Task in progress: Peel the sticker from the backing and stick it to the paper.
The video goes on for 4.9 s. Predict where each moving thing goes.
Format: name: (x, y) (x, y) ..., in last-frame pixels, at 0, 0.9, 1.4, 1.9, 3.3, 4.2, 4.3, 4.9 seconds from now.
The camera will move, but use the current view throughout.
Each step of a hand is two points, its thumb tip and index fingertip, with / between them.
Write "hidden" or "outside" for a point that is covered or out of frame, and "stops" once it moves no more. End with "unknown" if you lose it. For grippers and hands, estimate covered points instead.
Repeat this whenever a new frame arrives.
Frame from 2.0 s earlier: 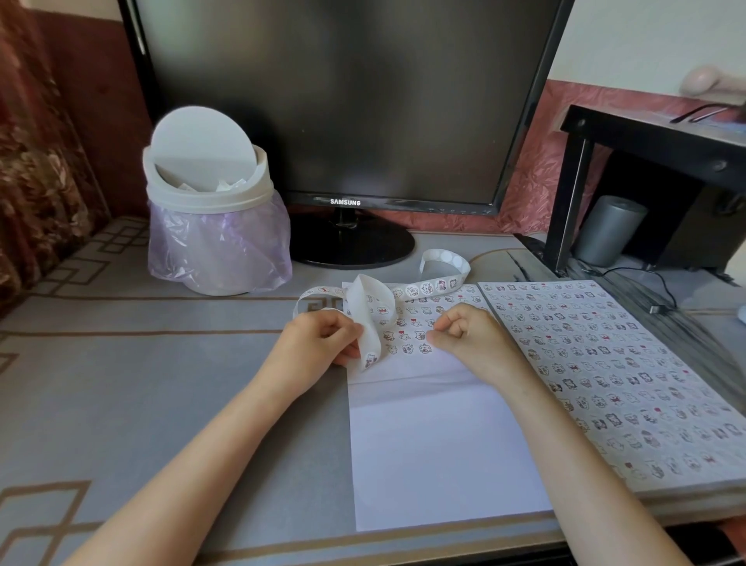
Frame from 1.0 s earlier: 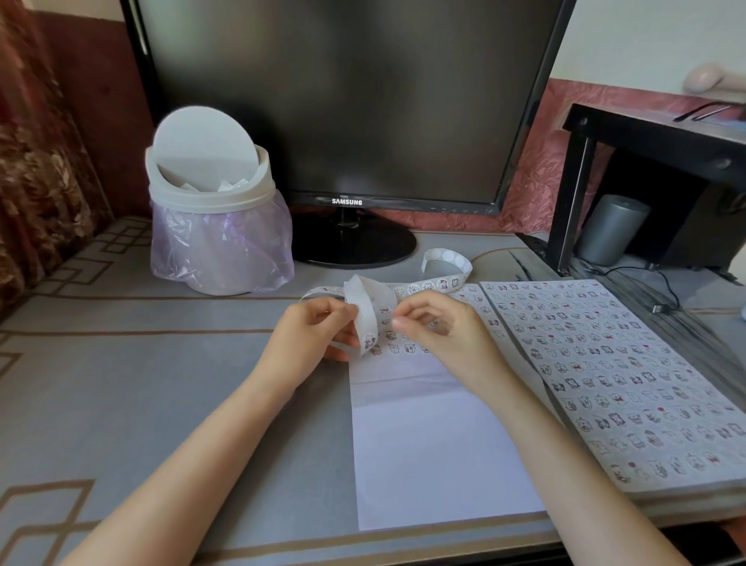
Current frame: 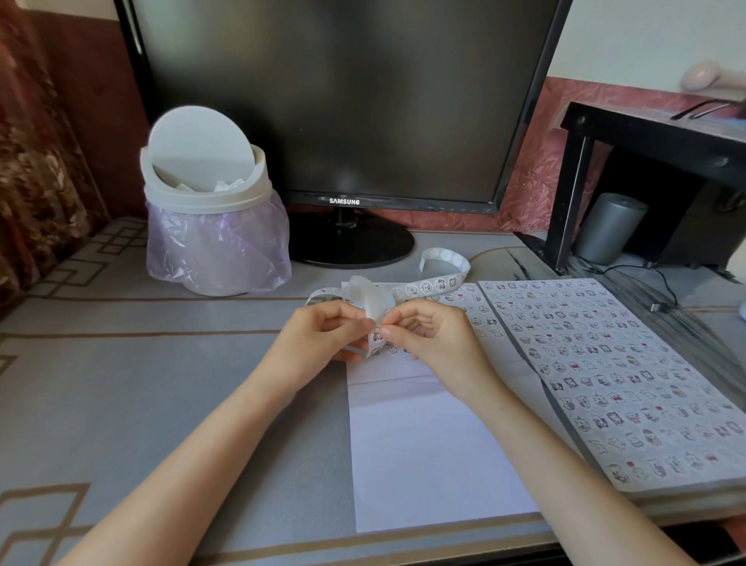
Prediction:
small cartoon sticker: (378, 331) (379, 328) (375, 334) (430, 336) (442, 345) stops
left hand: (371, 321)/(374, 327) (370, 322)/(373, 313) (368, 320)/(369, 325) (358, 326)/(358, 333) stops
right hand: (378, 330)/(382, 326) (378, 327)/(383, 320) (376, 331)/(381, 331) (433, 332)/(434, 331) (437, 339)/(441, 338) (433, 330)/(452, 333) (436, 331)/(453, 335) (438, 336)/(451, 334)

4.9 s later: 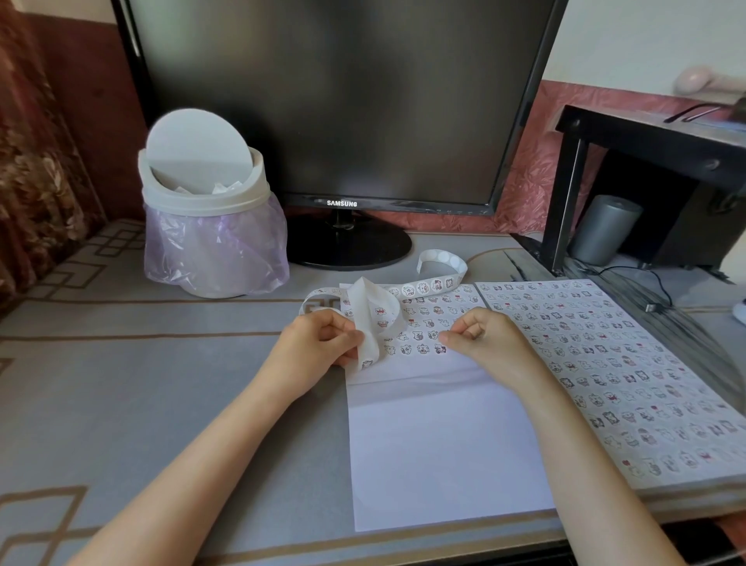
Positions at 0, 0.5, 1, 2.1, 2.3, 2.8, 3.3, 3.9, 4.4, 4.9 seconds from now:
small square-print cartoon sticker: (367, 364) (367, 364) (366, 360) (381, 324) (381, 326) (381, 326) (382, 330) (444, 321) (455, 343) (455, 346)
left hand: (360, 331)/(356, 336) (359, 331)/(354, 337) (356, 326)/(356, 334) (380, 325)/(381, 327) (381, 328)/(383, 327) (382, 329)/(382, 329) (364, 317)/(367, 333) (361, 324)/(363, 337) stops
right hand: (436, 337)/(449, 335) (439, 341)/(450, 335) (443, 323)/(447, 324) (384, 327)/(388, 318) (384, 326)/(385, 317) (384, 326)/(385, 324) (385, 327)/(387, 327) (449, 318)/(448, 316) (454, 336)/(454, 335) (455, 340)/(454, 337)

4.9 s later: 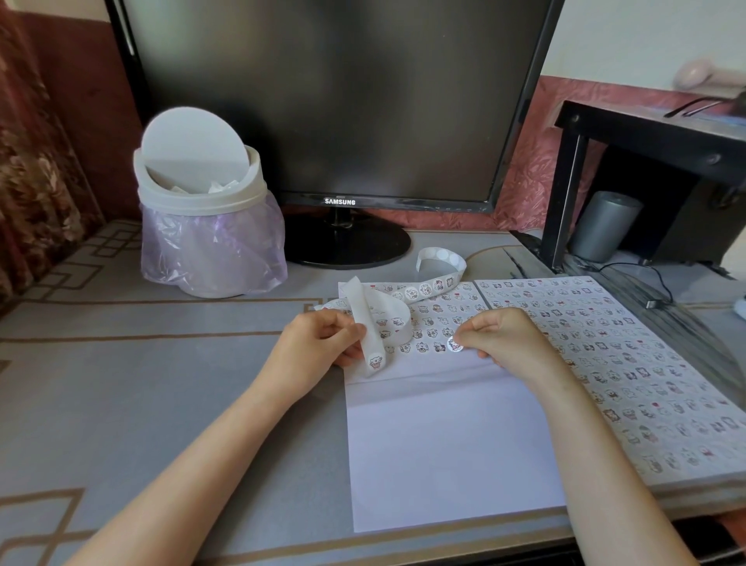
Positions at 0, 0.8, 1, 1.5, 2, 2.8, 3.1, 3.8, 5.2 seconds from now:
small round cartoon sticker: (375, 362) (376, 363) (376, 364) (376, 365) (375, 365) (375, 365) (375, 365) (373, 344) (380, 340)
left hand: (360, 326)/(362, 341) (361, 327)/(363, 343) (362, 328)/(362, 344) (362, 329)/(362, 346) (362, 329)/(362, 344) (362, 328)/(364, 344) (362, 327)/(363, 343) (355, 310)/(358, 330) (372, 325)/(374, 336)
right hand: (455, 338)/(453, 335) (452, 339)/(453, 337) (452, 340)/(453, 337) (449, 340)/(452, 338) (456, 337)/(465, 329) (457, 341)/(461, 331) (449, 334)/(462, 331) (383, 340)/(388, 332) (377, 338)/(383, 334)

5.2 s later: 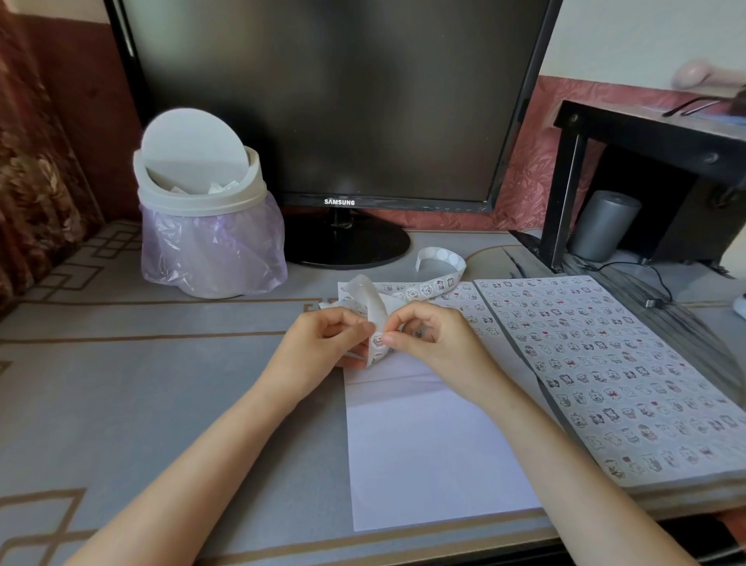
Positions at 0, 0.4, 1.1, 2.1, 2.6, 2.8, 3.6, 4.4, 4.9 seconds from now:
small round cartoon sticker: (380, 340) (429, 310) (470, 343) stops
small round cartoon sticker: hidden (375, 359) (375, 361) (375, 361) (374, 361) (374, 362) (375, 362) (374, 352) (374, 336)
left hand: (371, 325)/(374, 335) (363, 327)/(365, 339) (362, 330)/(364, 343) (363, 329)/(365, 342) (362, 331)/(365, 342) (361, 331)/(364, 343) (363, 330)/(364, 345) (359, 318)/(362, 333) (360, 305)/(365, 318)
right hand: (376, 338)/(382, 334) (430, 306)/(432, 304) (470, 335)/(468, 334) (466, 336)/(470, 337) (465, 338)/(468, 337) (464, 337)/(470, 336) (468, 331)/(476, 330) (458, 302)/(463, 305) (377, 333)/(384, 320)

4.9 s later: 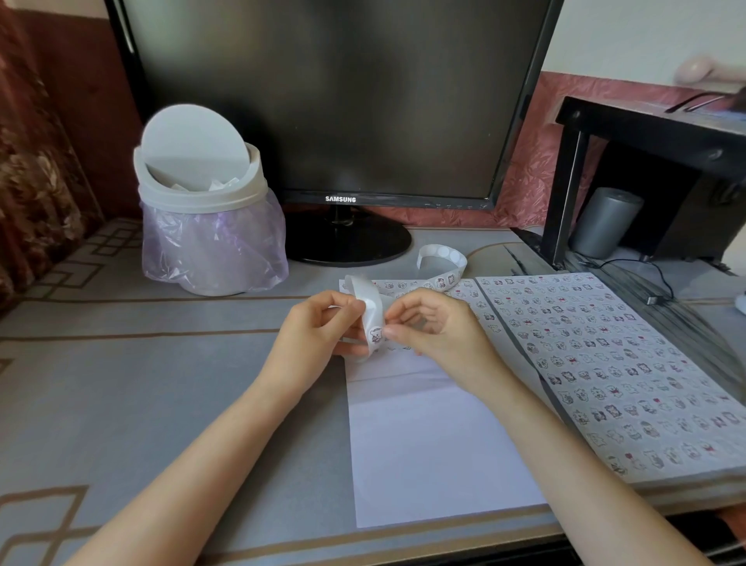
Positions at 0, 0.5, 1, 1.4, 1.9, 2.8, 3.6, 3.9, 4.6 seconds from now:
small round cartoon sticker: (377, 334) (381, 326) (384, 325) (380, 333) (452, 305) (487, 340) stops
left hand: (362, 302)/(367, 316) (361, 299)/(376, 317) (379, 322)/(382, 324) (372, 317)/(377, 329) (368, 325)/(373, 338) stops
right hand: (380, 331)/(386, 317) (382, 326)/(388, 317) (386, 326)/(389, 317) (381, 332)/(384, 330) (457, 296)/(456, 298) (485, 331)/(487, 332) (484, 334)/(485, 333) (482, 334)/(485, 332) (482, 334)/(494, 327)

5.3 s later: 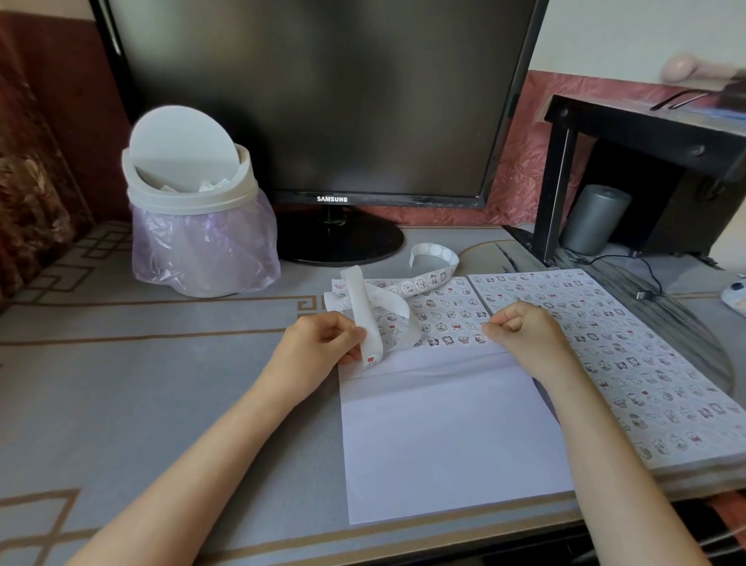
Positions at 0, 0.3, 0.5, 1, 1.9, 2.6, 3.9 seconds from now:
small cartoon sticker with red mark: (371, 359) (371, 360) (371, 360) (366, 335) (376, 321) (376, 327) (495, 337)
left hand: (361, 327)/(362, 344) (361, 327)/(362, 343) (362, 326)/(362, 343) (351, 304)/(355, 320) (366, 313)/(371, 325) (362, 315)/(366, 328) (361, 326)/(364, 339)
right hand: (481, 327)/(487, 324) (479, 330)/(486, 324) (485, 332)/(486, 327) (402, 310)/(402, 308) (378, 325)/(378, 315) (377, 327)/(382, 324) (493, 333)/(494, 331)

